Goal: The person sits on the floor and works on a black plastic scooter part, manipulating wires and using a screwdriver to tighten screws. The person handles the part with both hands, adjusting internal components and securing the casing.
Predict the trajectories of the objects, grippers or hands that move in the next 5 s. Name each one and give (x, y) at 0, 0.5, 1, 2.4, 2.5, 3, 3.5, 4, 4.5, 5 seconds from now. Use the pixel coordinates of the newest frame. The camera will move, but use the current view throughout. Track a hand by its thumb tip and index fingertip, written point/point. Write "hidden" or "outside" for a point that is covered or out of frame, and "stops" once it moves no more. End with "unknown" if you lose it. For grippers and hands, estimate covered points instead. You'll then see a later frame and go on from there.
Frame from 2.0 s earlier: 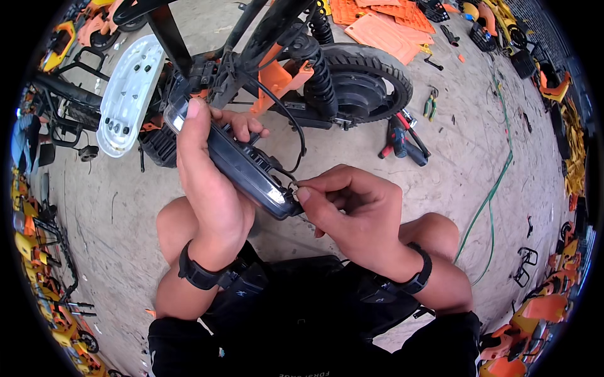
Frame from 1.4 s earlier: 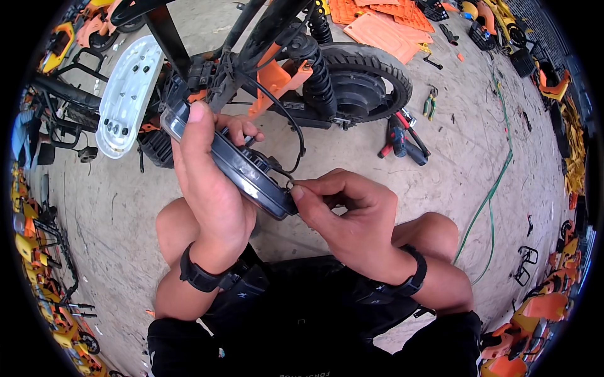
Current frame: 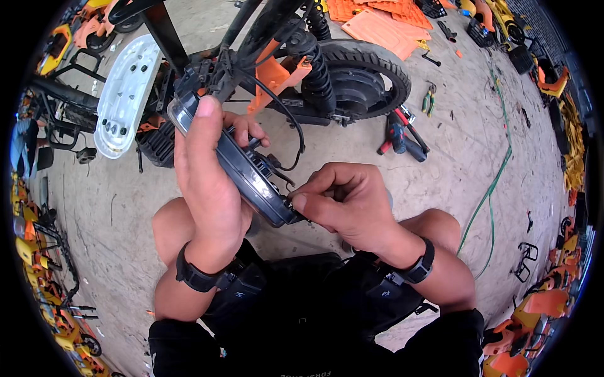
black scooter tail light unit: (238, 168) (242, 171) (245, 168) (240, 149) (235, 150) (228, 153) (247, 169) (236, 164) (217, 149) (223, 150)
left hand: (202, 98)/(223, 109) (200, 94)/(242, 119) (224, 95)/(246, 117) (253, 122)/(252, 131) (248, 122)/(250, 132) (246, 117)/(246, 129) (231, 109)/(239, 128) (213, 104)/(229, 120) (226, 116)/(230, 121) (242, 128)/(240, 122)
right hand: (296, 202)/(296, 201) (296, 213)/(294, 208) (299, 208)/(295, 195) (302, 222)/(305, 216) (300, 224)/(305, 217) (307, 222)/(305, 216) (309, 220)/(308, 210) (297, 216)/(293, 198) (294, 217)/(294, 203) (299, 221)/(304, 213)

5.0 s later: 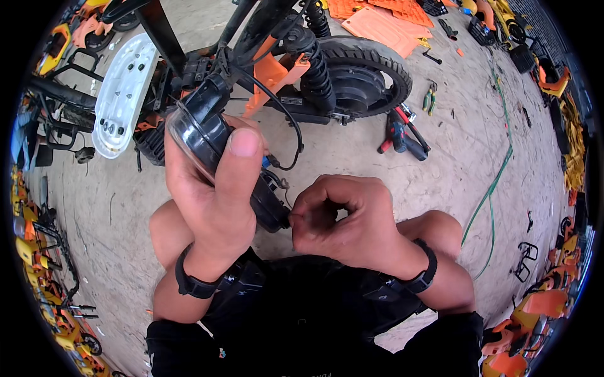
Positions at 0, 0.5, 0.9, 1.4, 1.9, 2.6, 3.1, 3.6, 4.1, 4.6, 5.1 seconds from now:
black scooter tail light unit: (217, 153) (212, 152) (242, 176) (226, 172) (238, 179) (236, 179) (229, 175) (238, 174) (238, 175) (261, 169) (257, 165)
left hand: (236, 130)/(235, 123) (231, 134)/(235, 121) (215, 118)/(231, 119) (195, 101)/(225, 120) (228, 122)/(253, 122) (231, 123)/(249, 125) (204, 104)/(234, 115) (206, 91)/(243, 114) (212, 94)/(254, 120) (234, 96)/(261, 121) (225, 95)/(254, 117)
right hand: (296, 224)/(302, 216) (300, 220)/(309, 218) (302, 223)/(313, 217) (309, 203)/(291, 182) (323, 199)/(307, 178) (341, 151)/(333, 173) (359, 144)/(349, 129) (350, 167)/(344, 132) (340, 188)/(327, 147) (343, 169)/(331, 145) (335, 156)/(321, 151)

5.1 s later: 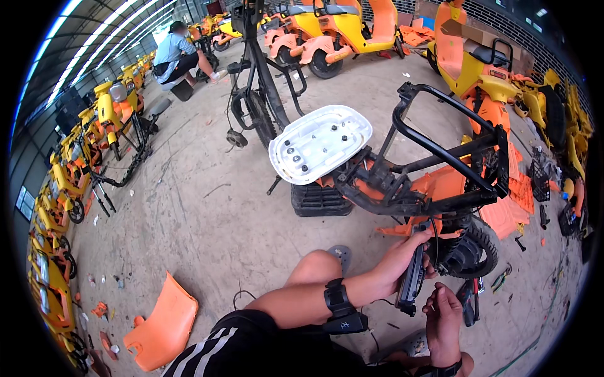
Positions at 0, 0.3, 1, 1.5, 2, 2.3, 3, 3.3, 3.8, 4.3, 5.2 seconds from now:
black scooter tail light unit: (413, 271) (411, 271) (418, 274) (418, 275) (415, 283) (413, 283) (411, 292) (413, 289) (412, 282) (411, 285) (415, 271)
small metal screw: hidden (430, 296) (413, 311) (410, 311) (409, 311) (410, 310) (412, 313) (413, 312) (412, 310) (409, 312) (416, 300)
left hand: (427, 229)/(425, 247) (425, 229)/(425, 247) (438, 238)/(435, 253) (439, 241)/(435, 254) (439, 249)/(430, 263) (439, 249)/(426, 262) (439, 257)/(429, 274) (439, 254)/(428, 271) (436, 247)/(426, 261) (436, 252)/(426, 267) (427, 234)/(423, 240)
right hand: (443, 289)/(436, 283) (431, 302)/(433, 289) (412, 315)/(416, 306) (409, 315)/(415, 308) (409, 314)/(414, 309) (410, 313)/(415, 306) (411, 314)/(417, 309) (412, 315)/(418, 309) (415, 313)/(419, 307) (410, 313)/(413, 309) (416, 306)/(421, 298)

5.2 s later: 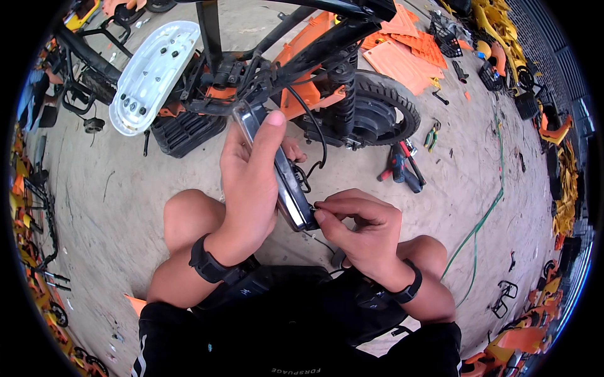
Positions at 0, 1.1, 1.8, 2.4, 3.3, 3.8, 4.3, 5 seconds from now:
black scooter tail light unit: (283, 174) (268, 172) (281, 179) (281, 184) (272, 173) stops
left hand: (272, 114)/(278, 123) (296, 169)/(271, 126) (316, 182)/(272, 125) (313, 188)/(267, 127) (254, 133)/(266, 123) (259, 132)/(267, 124) (262, 118)/(272, 123) (263, 117)/(268, 126)

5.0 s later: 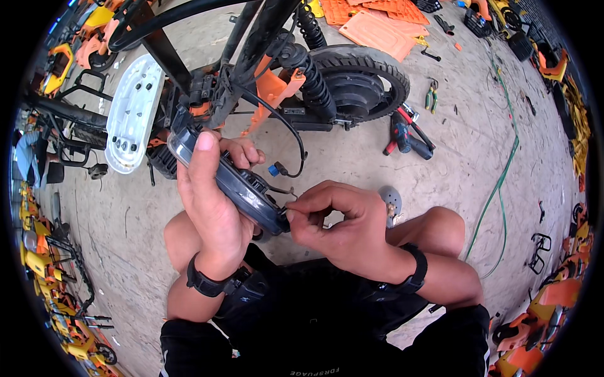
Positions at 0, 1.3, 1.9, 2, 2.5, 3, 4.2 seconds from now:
black scooter tail light unit: (231, 181) (347, 121) (383, 174) (384, 174) (341, 180) (336, 193) (339, 183)
left hand: (202, 133)/(218, 136) (371, 126)/(320, 108) (304, 199)/(280, 169) (227, 188)/(232, 167) (257, 202)/(257, 198) (248, 200)/(250, 198) (247, 193)/(255, 195)
right hand: (295, 218)/(293, 209) (386, 181)/(371, 170) (379, 205)/(390, 189) (390, 203)/(393, 178) (350, 206)/(349, 180) (343, 214)/(347, 192) (347, 198)/(352, 188)

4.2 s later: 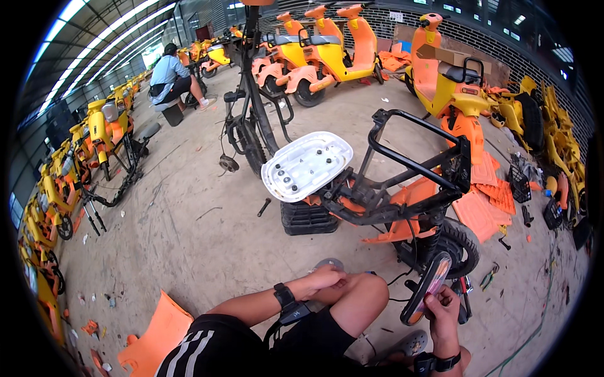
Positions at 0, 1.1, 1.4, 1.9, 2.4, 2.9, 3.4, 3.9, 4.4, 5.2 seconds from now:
black scooter tail light unit: (427, 287) (426, 287) (426, 288) (421, 286) (397, 276) (414, 282) (412, 283) (409, 281) (409, 283) (411, 288)
left hand: (346, 275)/(347, 280) (346, 274)/(347, 277) (335, 279)/(334, 280) (422, 288)/(425, 267) (404, 259)/(412, 258) (416, 268)/(431, 279) (414, 270)/(430, 278) (413, 268)/(427, 277) (415, 278)/(424, 275) (419, 285)/(423, 282)
right hand: (428, 295)/(430, 294) (426, 296)/(429, 295) (426, 297)/(428, 297) (414, 295)/(421, 295) (451, 287)/(447, 280) (439, 283)/(435, 273) (453, 273)/(437, 273) (437, 277)/(428, 271) (433, 285)/(435, 275) (424, 292)/(430, 285)

